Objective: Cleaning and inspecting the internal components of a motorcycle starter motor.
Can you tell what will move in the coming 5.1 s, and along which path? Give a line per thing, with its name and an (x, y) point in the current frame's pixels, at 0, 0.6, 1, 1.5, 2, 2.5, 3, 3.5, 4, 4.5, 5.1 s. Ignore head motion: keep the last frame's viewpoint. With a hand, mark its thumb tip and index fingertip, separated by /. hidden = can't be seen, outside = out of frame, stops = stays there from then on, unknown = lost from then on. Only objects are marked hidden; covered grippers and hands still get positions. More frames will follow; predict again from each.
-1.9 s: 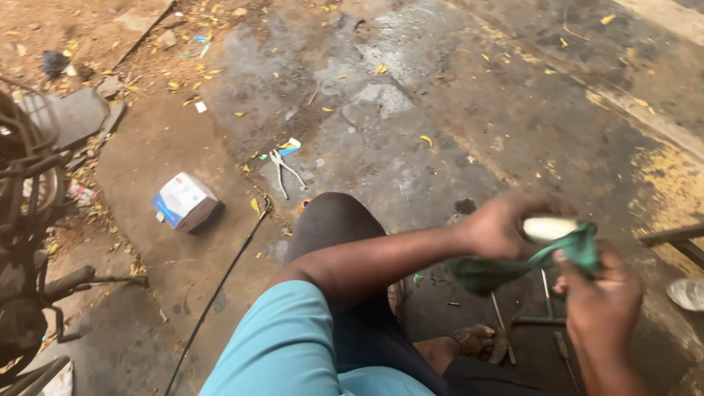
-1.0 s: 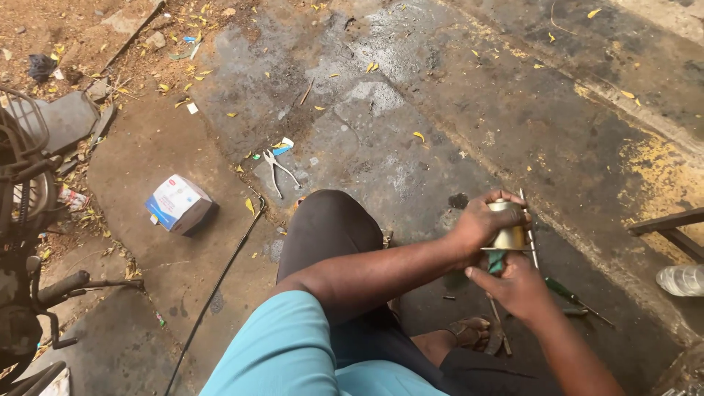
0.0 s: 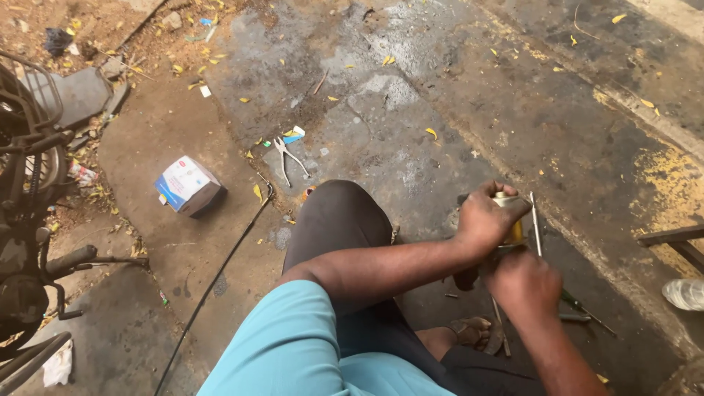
cylindrical metal starter motor housing: (509, 222) (510, 224) (498, 224) (499, 226) (495, 228) (489, 230) (486, 206) (493, 210) (491, 203) (484, 199) (483, 207)
green cleaning rag: (484, 264) (483, 251) (476, 253) (472, 254) (471, 256) (468, 257) (487, 242) outside (679, 283) (670, 282) (619, 273)
left hand: (527, 207)/(510, 197) (528, 215)/(533, 200) (512, 197)/(506, 211) (520, 202)/(506, 205) (506, 202)/(501, 207) (500, 202)/(497, 210) (493, 180)/(493, 192) (506, 169)/(524, 189) (478, 167)/(497, 178) (474, 143)/(507, 178) (479, 165)/(493, 176)
right hand: (490, 256)/(510, 263) (494, 250)/(489, 242) (474, 261)/(475, 261) (466, 263)/(472, 266) (466, 262)/(476, 256) (464, 265)/(473, 260) (488, 263)/(485, 265) outside outside/(694, 283) outside/(693, 265) (639, 260)/(642, 248)

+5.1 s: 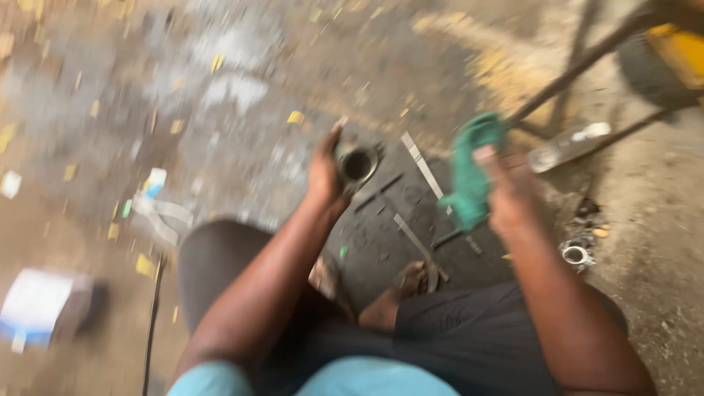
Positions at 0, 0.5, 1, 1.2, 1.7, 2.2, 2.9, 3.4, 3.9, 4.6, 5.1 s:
cylindrical metal starter motor housing: (355, 164) (357, 168) (368, 174) (366, 184) (363, 168) (365, 174) (364, 162) (351, 162) (319, 142) (335, 144) (341, 145)
green cleaning rag: (473, 171) (406, 176) (411, 165) (405, 176) (392, 173) (391, 188) (382, 184) (388, 177) (351, 152) (357, 157) (354, 166)
green-handled screwdriver: (470, 206) (470, 206) (470, 206) (470, 206) (470, 206) (470, 206) (470, 206) (470, 206) (480, 209) (477, 161) (410, 181)
left hand: (332, 126)/(351, 130) (348, 135)/(357, 145) (353, 146)/(368, 158) (357, 149)/(377, 156) (353, 147)/(369, 156) (351, 158)/(359, 157) (356, 142)/(358, 141) (333, 129)/(342, 133) (302, 107)/(317, 110) (327, 110)/(335, 122) (326, 118)/(332, 127)
right hand: (480, 154)/(481, 141) (409, 188)/(403, 169) (415, 176)/(420, 159) (405, 187)/(415, 175) (397, 199)/(400, 186) (397, 204)/(399, 189) (369, 223)/(369, 178) (408, 189)/(403, 175) (433, 209)/(438, 203) (469, 173)/(483, 156) (423, 196)/(436, 186)

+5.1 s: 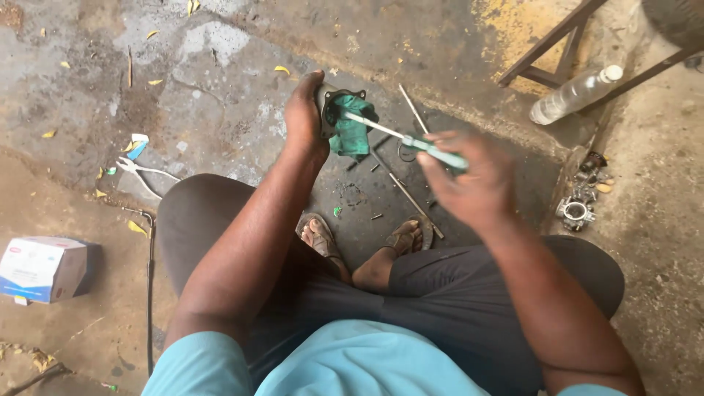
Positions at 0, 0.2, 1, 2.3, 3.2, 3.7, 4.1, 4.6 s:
cylindrical metal starter motor housing: (336, 103) (325, 110) (344, 113) (352, 119) (348, 129) (346, 138) (363, 129) (354, 139)
green cleaning rag: (351, 126) (349, 133) (366, 139) (364, 189) (363, 172) (374, 164) (383, 171) (385, 157)
green-handled screwdriver: (409, 141) (389, 146) (369, 158) (381, 165) (387, 174) (389, 185) (413, 183) (397, 184)
left hand: (317, 73)/(324, 83) (311, 82)/(318, 79) (337, 89)/(332, 86) (344, 96)/(342, 82) (334, 102)/(333, 93) (336, 108)/(336, 94) (338, 101)/(351, 85) (338, 100)/(337, 88)
right hand: (425, 157)/(439, 145) (392, 160)/(405, 145) (370, 170)/(362, 150) (372, 170)/(390, 127) (370, 182)/(369, 168) (365, 191)/(368, 169) (381, 187)/(385, 165) (370, 190)/(376, 173)

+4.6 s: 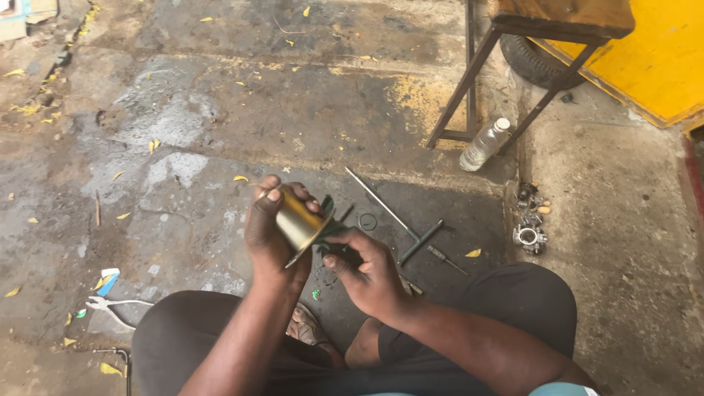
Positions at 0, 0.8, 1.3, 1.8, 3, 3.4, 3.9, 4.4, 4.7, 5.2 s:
cylindrical metal starter motor housing: (298, 221) (298, 222) (302, 221) (302, 213) (305, 205) (307, 203) (311, 196) (305, 212) (307, 223) (298, 212)
green cleaning rag: (329, 229) (337, 224) (331, 278) (335, 228) (334, 253) (321, 274) (338, 242) (327, 254) (339, 258) (328, 231)
green-handled screwdriver: (338, 250) (351, 240) (356, 250) (349, 238) (361, 232) (345, 242) (358, 233) (348, 246) (358, 251) (341, 242)
left hand: (276, 194)/(276, 185) (290, 197)/(282, 186) (288, 207)/(298, 184) (300, 197)/(302, 190) (308, 196)/(306, 184) (309, 196)/(305, 184) (296, 197)/(293, 179) (291, 192)/(296, 179) (283, 205)/(297, 188) (290, 188)/(277, 181)
right hand: (324, 261)/(326, 244) (334, 245)/(352, 215) (344, 247)/(342, 231) (334, 243)/(341, 226) (347, 244)/(350, 228) (336, 244)/(334, 229) (341, 241)/(345, 227) (329, 254)/(334, 239) (353, 226)/(347, 216) (329, 248)/(330, 218)

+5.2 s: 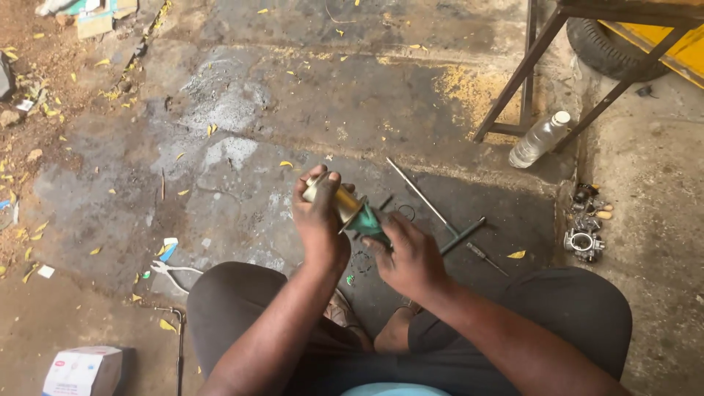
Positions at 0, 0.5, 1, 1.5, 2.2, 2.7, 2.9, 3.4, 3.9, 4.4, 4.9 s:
cylindrical metal starter motor housing: (339, 201) (339, 208) (353, 195) (344, 208) (366, 187) (378, 173) (371, 167) (353, 189) (363, 169) (356, 187) (347, 188)
green cleaning rag: (367, 223) (364, 269) (378, 220) (369, 261) (385, 230) (391, 226) (400, 199) (380, 256) (387, 213) (377, 213) (370, 261)
green-handled screwdriver: (380, 235) (380, 248) (393, 231) (389, 250) (404, 227) (418, 209) (417, 207) (412, 244) (398, 211) (390, 219) (389, 236)
left hand: (333, 177)/(321, 169) (328, 187)/(319, 173) (317, 174)/(329, 161) (324, 187)/(333, 174) (351, 162)/(358, 154) (358, 151)/(371, 143) (355, 149)/(357, 141) (340, 170)/(359, 156) (368, 164)/(366, 159) (359, 166)/(363, 165) (342, 170)/(351, 160)
right hand: (367, 240)/(370, 210) (364, 253)/(360, 231) (379, 237)/(376, 216) (370, 254)/(375, 217) (386, 232)/(390, 216) (404, 214)/(410, 202) (406, 203)/(404, 189) (396, 225)/(397, 204) (389, 218)/(393, 201) (382, 223)/(385, 206) (379, 223)/(376, 215)

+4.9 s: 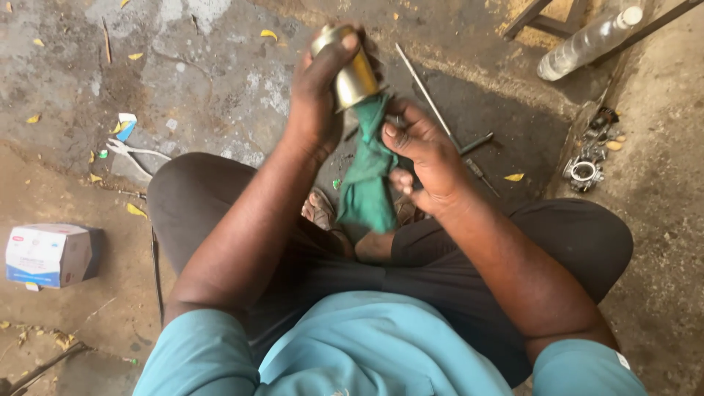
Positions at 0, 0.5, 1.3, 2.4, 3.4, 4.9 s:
cylindrical metal starter motor housing: (349, 70) (344, 65) (315, 55) (335, 78) (352, 82) (370, 89)
green cleaning rag: (368, 171) (352, 157) (452, 73) (399, 47) (422, 100) (375, 129)
green-handled screwdriver: (395, 143) (386, 142) (463, 89) (516, 87) (489, 97) (401, 150)
left hand: (346, 42)/(357, 30) (334, 39)/(333, 26) (279, 12)/(328, 3) (315, 28)/(364, 34) (321, 45)/(369, 52) (348, 70)/(364, 57)
right hand: (386, 125)/(382, 114) (371, 125)/(369, 119) (460, 102)/(471, 83) (507, 111)/(510, 84) (454, 99)/(463, 92) (376, 142)/(381, 112)

